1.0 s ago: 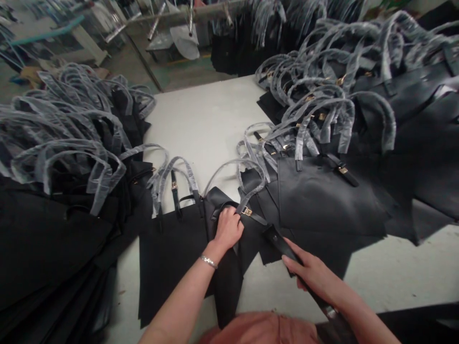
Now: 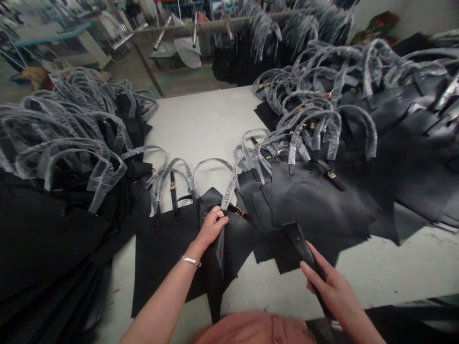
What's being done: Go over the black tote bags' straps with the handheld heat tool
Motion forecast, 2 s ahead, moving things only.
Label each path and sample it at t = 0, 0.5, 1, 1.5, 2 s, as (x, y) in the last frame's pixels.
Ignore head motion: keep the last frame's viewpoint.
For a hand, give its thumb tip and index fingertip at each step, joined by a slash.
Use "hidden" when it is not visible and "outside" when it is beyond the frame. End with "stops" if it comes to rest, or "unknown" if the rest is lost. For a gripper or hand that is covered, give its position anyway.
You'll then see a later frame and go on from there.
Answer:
black handheld heat tool with hose: (305, 253) (313, 252) (323, 251) (288, 239) (280, 231)
black tote bag panel with wrapped handle: (222, 248) (131, 325) (267, 265) (256, 259) (256, 259)
left hand: (226, 216)/(221, 224) (143, 203)/(141, 213) (259, 233)/(261, 223) (259, 250)/(260, 235) (261, 253)/(263, 239)

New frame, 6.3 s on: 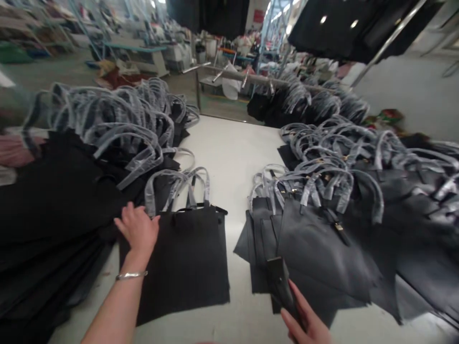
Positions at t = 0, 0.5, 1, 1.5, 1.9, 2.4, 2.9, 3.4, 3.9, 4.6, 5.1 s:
black handheld heat tool with hose: (285, 292) (320, 306) (319, 301) (318, 296) (314, 292) (315, 281) (305, 280) (292, 279) (352, 306) (369, 300) (380, 293)
black tote bag panel with wrapped handle: (183, 260) (184, 245) stops
black tote bag panel with wrapped handle: (324, 250) (324, 250) (323, 283) (322, 322) (318, 318) stops
left hand: (161, 213)/(153, 208) (290, 240)/(283, 226) (287, 269)/(282, 271) (293, 250)/(287, 247) (290, 243)/(290, 248) (286, 240)/(287, 245) (280, 257)/(277, 252) (279, 263)/(276, 255) (314, 265)/(325, 262) (310, 248)/(314, 249) (310, 248)/(314, 249)
right hand: (284, 307)/(286, 280) (318, 316)/(320, 298) unknown

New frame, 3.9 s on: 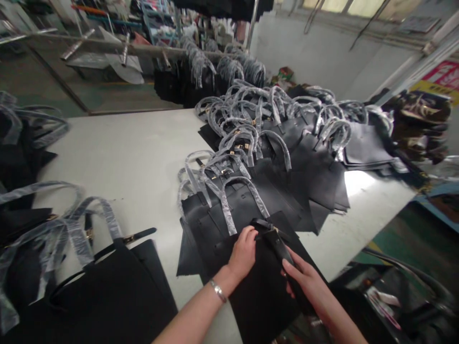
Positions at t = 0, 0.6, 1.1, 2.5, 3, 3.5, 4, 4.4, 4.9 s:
black handheld heat tool with hose: (283, 257) (294, 240) (300, 228) (306, 238) (303, 241) (276, 268) (289, 274) (283, 273) (308, 269)
black tote bag panel with wrapped handle: (269, 279) (269, 279) (269, 279) (274, 266) (272, 270) (279, 275) (277, 282) (277, 282) (273, 282)
left hand: (252, 239)/(259, 231) (249, 221)/(252, 220) (249, 221)/(253, 220) (247, 226)/(244, 226) (240, 235)/(239, 233) (246, 241)/(248, 251) (260, 260)/(257, 252) (256, 259)/(254, 247) (238, 254)/(233, 241)
right hand: (281, 257)/(282, 244) (288, 235)/(283, 227) (296, 221)/(293, 216) (299, 225)/(297, 220) (300, 239)/(297, 227) (280, 273)/(269, 256) (294, 279)/(284, 260) (286, 275)/(273, 258) (306, 264)/(301, 251)

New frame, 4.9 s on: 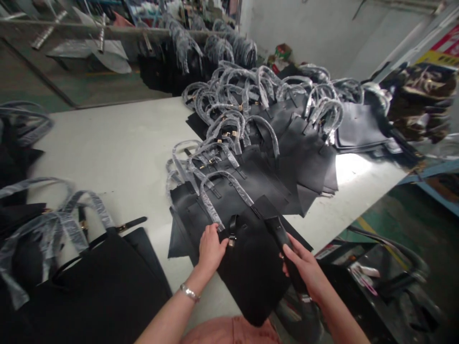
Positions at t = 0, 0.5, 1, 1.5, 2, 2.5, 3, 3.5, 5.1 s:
black handheld heat tool with hose: (286, 247) (300, 252) (303, 252) (269, 231) (264, 223) (259, 224) (252, 217) (242, 221) (232, 220)
black tote bag panel with wrapped handle: (252, 260) (230, 271) (248, 246) (237, 241) (237, 241) (237, 241) (237, 241) (237, 241) (238, 236)
left hand: (225, 237)/(220, 226) (211, 232)/(212, 219) (252, 215)/(250, 205) (238, 242)/(242, 230) (239, 243)/(242, 230) (240, 243)/(241, 230) (240, 243)/(241, 230) (239, 243)/(241, 230) (231, 226)/(229, 218)
right hand: (282, 243)/(282, 232) (298, 251)/(299, 240) (303, 253)/(305, 243) (265, 227)/(264, 219) (260, 220)/(260, 211) (254, 220)/(255, 214) (246, 216)/(249, 207) (237, 216)/(236, 211) (231, 230)/(237, 213)

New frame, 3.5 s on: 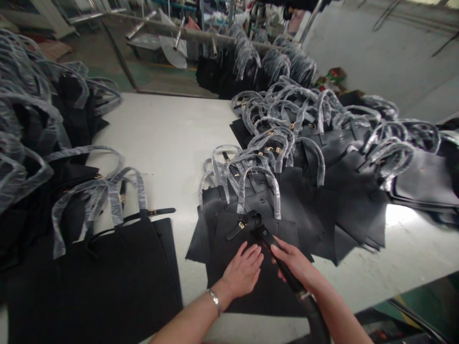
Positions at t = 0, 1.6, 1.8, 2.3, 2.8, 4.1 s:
black handheld heat tool with hose: (273, 249) (265, 246) (265, 254) (267, 275) (268, 300) (279, 270)
black tote bag panel with wrapped handle: (257, 266) (256, 260) (252, 255) (244, 259) (84, 297) (104, 290)
black tote bag panel with wrapped handle: hidden hidden hidden hidden (265, 243) (263, 288)
left hand: (261, 271)/(265, 256) (256, 248)/(255, 237) (255, 236)/(241, 211) (235, 236)/(227, 231) (45, 259)/(44, 261) (250, 315)/(252, 297)
right hand: (269, 242)/(265, 234) (268, 261)/(269, 238) unknown

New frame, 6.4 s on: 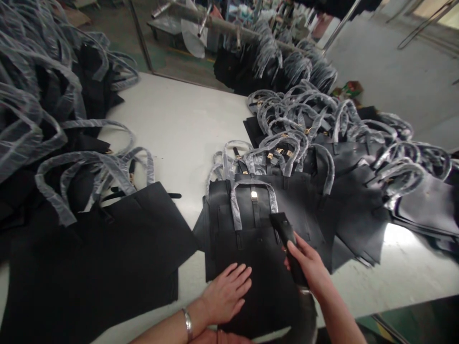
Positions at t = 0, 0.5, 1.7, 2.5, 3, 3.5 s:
black handheld heat tool with hose: (289, 241) (250, 251) (220, 243) (276, 256) (296, 246) (294, 267)
left hand: (245, 302)/(253, 282) (247, 303)/(252, 281) (245, 302)/(248, 287) (247, 253)/(254, 242) (252, 202)/(257, 203) (264, 236)/(250, 235)
right hand: (286, 242)/(285, 232) (250, 258)/(248, 243) (216, 245)/(217, 231) (274, 255)/(269, 244) (293, 245)/(292, 233) (293, 274)/(292, 256)

